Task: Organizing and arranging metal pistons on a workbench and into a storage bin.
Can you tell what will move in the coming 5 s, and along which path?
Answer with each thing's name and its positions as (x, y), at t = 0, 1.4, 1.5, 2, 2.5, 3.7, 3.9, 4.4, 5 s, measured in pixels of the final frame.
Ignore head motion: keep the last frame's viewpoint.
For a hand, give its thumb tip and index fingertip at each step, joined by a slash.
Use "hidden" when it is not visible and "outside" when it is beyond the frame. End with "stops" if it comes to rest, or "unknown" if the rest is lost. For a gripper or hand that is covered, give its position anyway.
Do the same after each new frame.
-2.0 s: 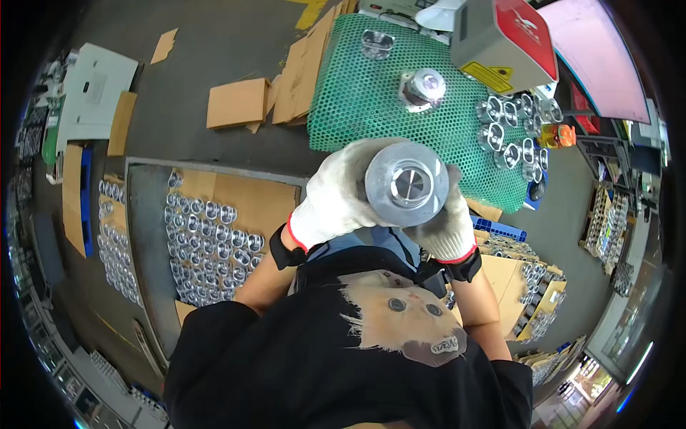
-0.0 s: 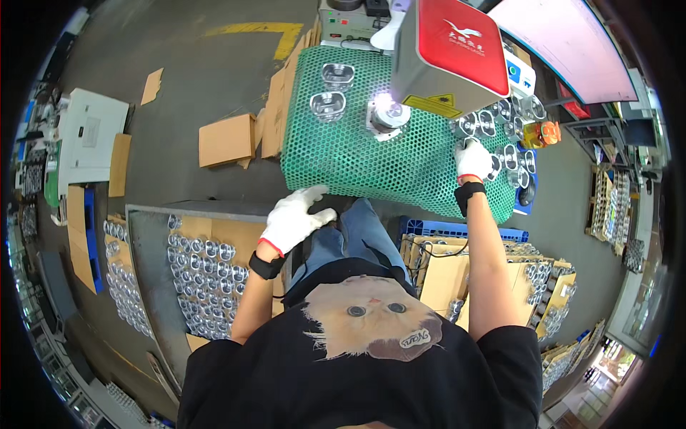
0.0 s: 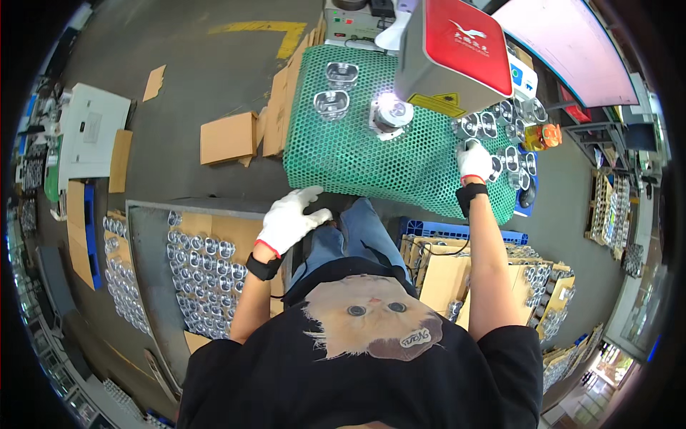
silver metal piston: (393, 112) (386, 103) (382, 97) (264, 203) (277, 211) (327, 135) (321, 135) stops
silver metal piston: (469, 149) (436, 200) (433, 175) (385, 110) (381, 112) (390, 112) stops
silver metal piston: (493, 167) (493, 167) (493, 167) (493, 167) (493, 167) (493, 167) (493, 167) (487, 167) (311, 183)
left hand: (327, 213)/(317, 189) (403, 124)/(395, 95) (403, 119)/(390, 94) (271, 207)/(256, 188) (294, 220)/(260, 186) (289, 184)/(299, 180) (289, 184)/(295, 178) (343, 179)/(343, 168) (344, 208)/(292, 162)
right hand: (461, 144)/(467, 148) (456, 185)/(434, 186) (438, 163)/(430, 161) (374, 124)/(384, 92) (372, 112)/(384, 93) (336, 134)/(340, 125) (346, 153)/(355, 142) (478, 159)/(483, 164) (346, 149)/(315, 150)

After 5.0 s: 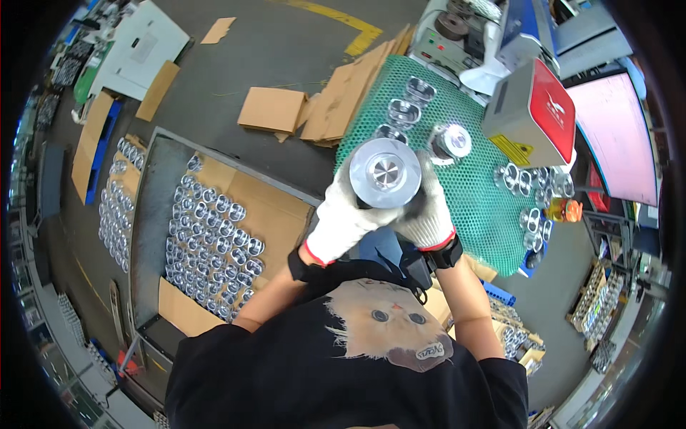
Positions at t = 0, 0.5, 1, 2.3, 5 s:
silver metal piston: (452, 142) (452, 142) (452, 142) (289, 193) (414, 161)
silver metal piston: (385, 174) (400, 192) (458, 252) (435, 134) (444, 140)
silver metal piston: (507, 177) (507, 177) hidden hidden (404, 198)
left hand: (399, 208)/(364, 149) (406, 220)/(392, 188) (439, 152)/(436, 116) (301, 202)/(282, 176) (358, 231)/(336, 175)
right hand: (422, 156)/(389, 146) (383, 214)/(389, 157) (482, 243)/(458, 239) (427, 131)/(438, 123) (430, 194)/(410, 181)

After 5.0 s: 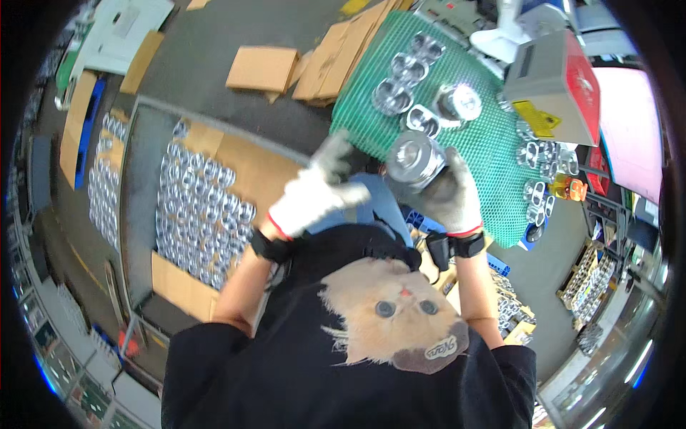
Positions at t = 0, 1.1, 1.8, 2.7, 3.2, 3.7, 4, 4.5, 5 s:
silver metal piston: (461, 103) (469, 96) (309, 138) (389, 152) (423, 188) (451, 146) stops
silver metal piston: (415, 161) (479, 203) (456, 99) (473, 107) stops
silver metal piston: (528, 154) (528, 154) (528, 154) (528, 154) (528, 154) (528, 154) (526, 155) (438, 195) (391, 146)
left hand: (364, 195)/(340, 132) (460, 118)/(463, 89) (309, 149)/(295, 125) (386, 178)/(385, 119) (411, 169)/(406, 195) (377, 153)/(377, 150) (392, 150)/(390, 146) (392, 188)/(383, 147) (395, 179)/(379, 127)
right hand: (443, 158)/(421, 143) (493, 198)/(469, 191) (438, 115)/(458, 83) (446, 172)/(461, 156) (433, 189)/(433, 177) (476, 148)/(483, 145) (519, 150)/(521, 152) (452, 186)/(439, 181) (423, 154)/(409, 139)

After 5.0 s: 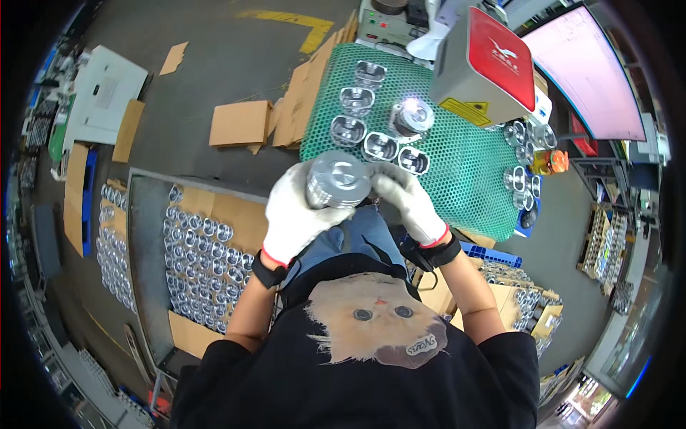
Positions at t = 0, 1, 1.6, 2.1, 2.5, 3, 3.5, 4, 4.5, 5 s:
silver metal piston: (379, 147) (379, 147) (379, 147) (379, 147) (379, 147) (379, 147) (379, 147) (379, 147) (387, 145) (388, 199)
silver metal piston: (414, 117) (408, 97) (260, 209) (319, 192) (299, 209) (328, 190) (360, 199) (385, 186) (385, 176) (388, 229)
silver metal piston: (339, 180) (455, 153) (403, 115) (406, 112) (401, 114) (409, 115) stops
left hand: (350, 209)/(326, 166) (420, 118)/(401, 88) (272, 214)/(254, 198) (329, 210)/(310, 169) (310, 228)/(290, 191) (336, 209)/(313, 163) (367, 210)/(358, 175) (366, 174)/(386, 187) (368, 168)/(379, 185) (357, 120)/(367, 117)
right hand: (371, 180)/(360, 168) (446, 155)/(454, 146) (393, 126)/(400, 101) (398, 118)/(409, 96) (391, 127)/(397, 105) (403, 131)/(413, 111) (392, 218)/(401, 186) (396, 186)/(405, 184) (391, 173)/(389, 139) (397, 225)/(398, 205)

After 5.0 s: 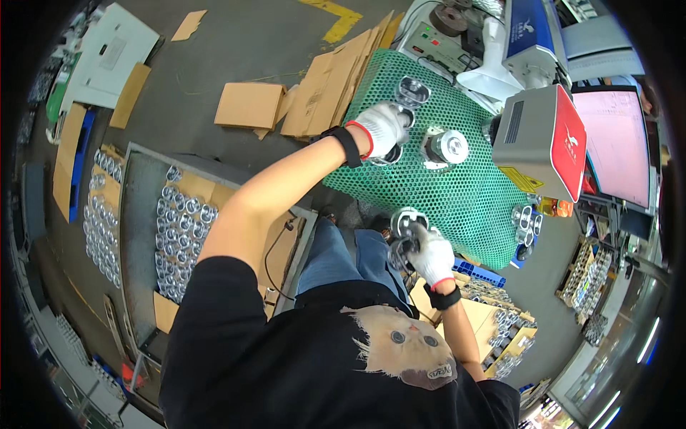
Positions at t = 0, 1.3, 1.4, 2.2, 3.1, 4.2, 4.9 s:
silver metal piston: (402, 118) (326, 189) (313, 216) (204, 403) (212, 339) (209, 328) (222, 350)
silver metal piston: (386, 153) (333, 227) (323, 252) (225, 415) (206, 347) (199, 338) (208, 342)
silver metal piston: (407, 223) (416, 295) (412, 296) (199, 377) (158, 326) (157, 344) (157, 344)
silver metal piston: (403, 252) (407, 324) (404, 326) (215, 396) (167, 333) (166, 347) (166, 347)
left hand: (390, 137)/(399, 135) (328, 223)/(326, 200) (315, 248)/(311, 223) (220, 416)/(208, 407) (208, 349)/(210, 348) (204, 340)/(201, 337) (234, 379)/(232, 377)
right hand: (410, 247)/(414, 228) (414, 306)/(417, 291) (412, 305)/(414, 290) (217, 369)/(202, 358) (167, 323)/(161, 314) (207, 332)/(213, 321) (221, 349)/(220, 340)

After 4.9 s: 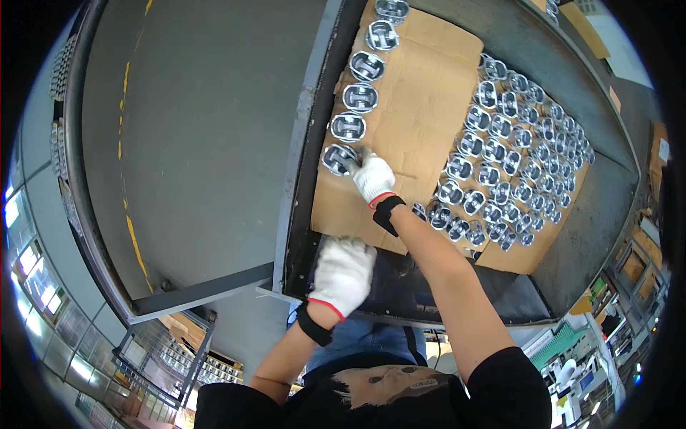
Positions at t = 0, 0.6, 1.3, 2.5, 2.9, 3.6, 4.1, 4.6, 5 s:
left hand: (366, 268)/(364, 258) outside outside (392, 421)/(389, 411) outside (497, 411)/(489, 416) (501, 411)/(502, 414) (495, 396)/(493, 397) (500, 399)/(500, 404)
right hand: (350, 166)/(362, 156) outside outside (384, 394)/(382, 391) (435, 426)/(439, 419) (473, 412)/(478, 406) (420, 409)/(424, 402) (421, 411)/(425, 406) (439, 409)/(444, 402)

